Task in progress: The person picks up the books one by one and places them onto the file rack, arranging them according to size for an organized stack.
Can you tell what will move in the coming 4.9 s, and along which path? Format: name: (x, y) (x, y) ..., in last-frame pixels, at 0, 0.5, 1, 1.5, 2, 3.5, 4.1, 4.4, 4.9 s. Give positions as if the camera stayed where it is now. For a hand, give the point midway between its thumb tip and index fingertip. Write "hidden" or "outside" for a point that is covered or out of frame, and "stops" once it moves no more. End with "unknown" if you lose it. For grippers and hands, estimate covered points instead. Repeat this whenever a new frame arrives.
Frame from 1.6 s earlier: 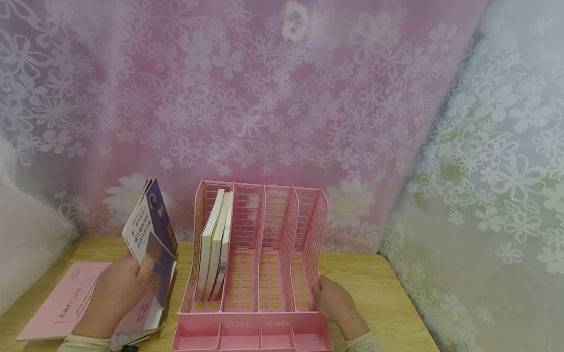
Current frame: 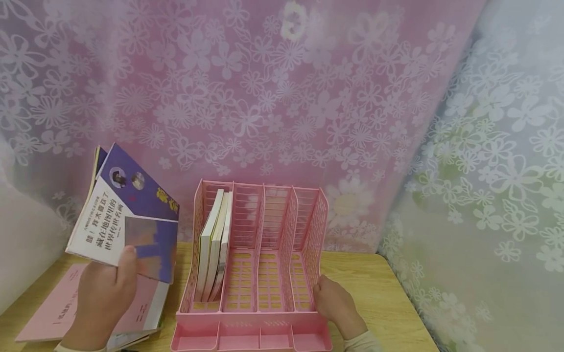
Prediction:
purple and white book: (129, 217) (112, 211) (91, 213) (119, 229) (221, 258) (245, 237) (244, 233) (237, 233) (255, 234)
left hand: (135, 243) (110, 235) (87, 248) (131, 265) (214, 285) (244, 247) (238, 232) (239, 231) (258, 238)

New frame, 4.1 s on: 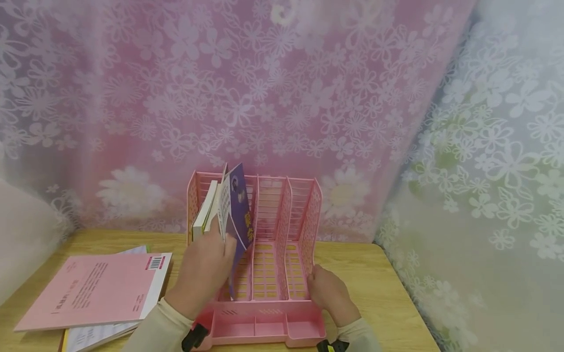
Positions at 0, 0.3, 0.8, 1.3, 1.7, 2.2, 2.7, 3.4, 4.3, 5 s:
purple and white book: (235, 225) (227, 225) (247, 226) (252, 233) (251, 236) (251, 234) (252, 236) (234, 238) stops
left hand: (231, 224) (231, 222) (251, 230) (259, 237) (255, 243) (259, 247) (261, 250) (240, 268) (193, 282) (194, 282)

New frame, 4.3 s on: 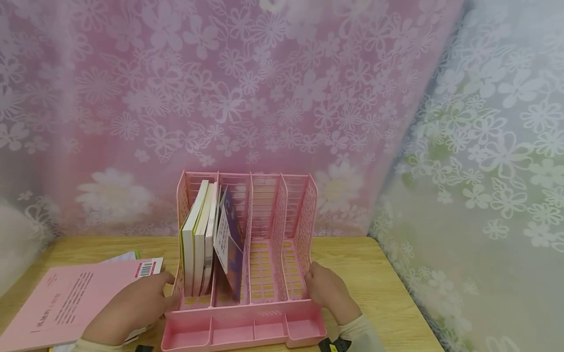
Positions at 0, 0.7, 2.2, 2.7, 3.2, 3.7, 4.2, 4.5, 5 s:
pink picture book with crab cover: (84, 301) (84, 301) (84, 301) (97, 287) (100, 282) (105, 289) (104, 293) (102, 288) (127, 252)
left hand: (187, 287) (188, 288) (160, 278) (157, 284) (160, 279) (151, 295) (162, 281) (155, 283) (137, 242)

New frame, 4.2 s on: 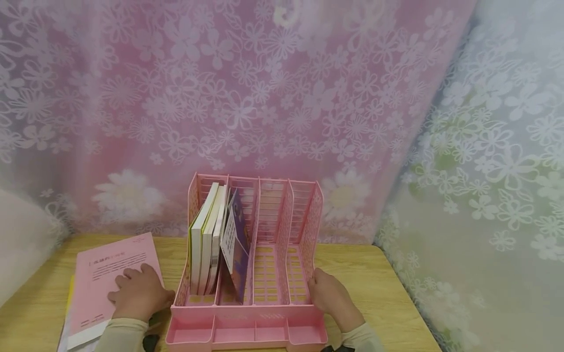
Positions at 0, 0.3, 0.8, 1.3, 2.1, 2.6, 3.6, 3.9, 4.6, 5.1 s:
pink picture book with crab cover: (115, 287) (115, 283) (140, 249) (142, 226) (154, 269) (152, 270) (147, 271) (151, 271) (155, 269) (157, 269)
left hand: (169, 281) (163, 281) (148, 240) (129, 230) (140, 260) unknown

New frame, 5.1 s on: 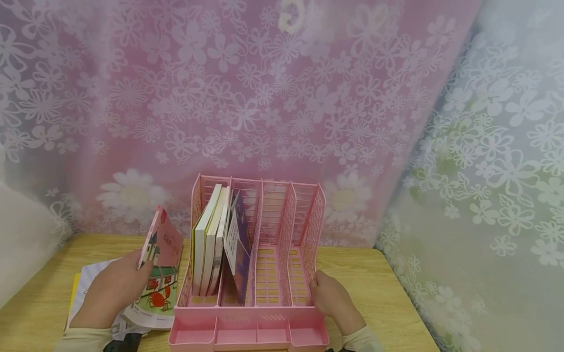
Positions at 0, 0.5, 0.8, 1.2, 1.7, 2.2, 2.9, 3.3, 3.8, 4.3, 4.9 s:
pink picture book with crab cover: (160, 269) (161, 268) (161, 268) (163, 268) (165, 267) (163, 256) (142, 220) (116, 200) (115, 202) (158, 210) (218, 233)
left hand: (160, 254) (163, 256) (163, 256) (164, 256) (165, 252) (164, 248) (132, 230) (113, 224) (117, 236) (159, 242) (208, 248)

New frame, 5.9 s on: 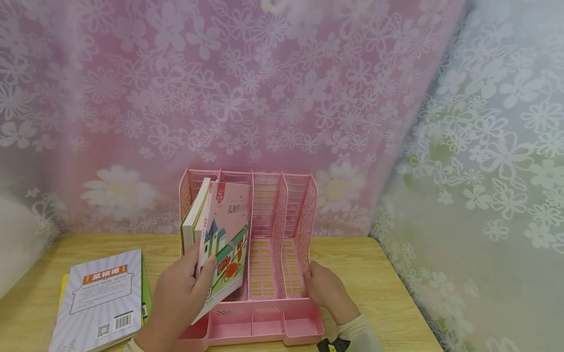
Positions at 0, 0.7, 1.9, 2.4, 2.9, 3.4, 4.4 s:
pink picture book with crab cover: (222, 245) (222, 250) (210, 246) (212, 224) (220, 237) (225, 246) (225, 246)
left hand: (220, 251) (217, 247) (211, 235) (215, 214) (220, 223) (219, 226) (218, 199)

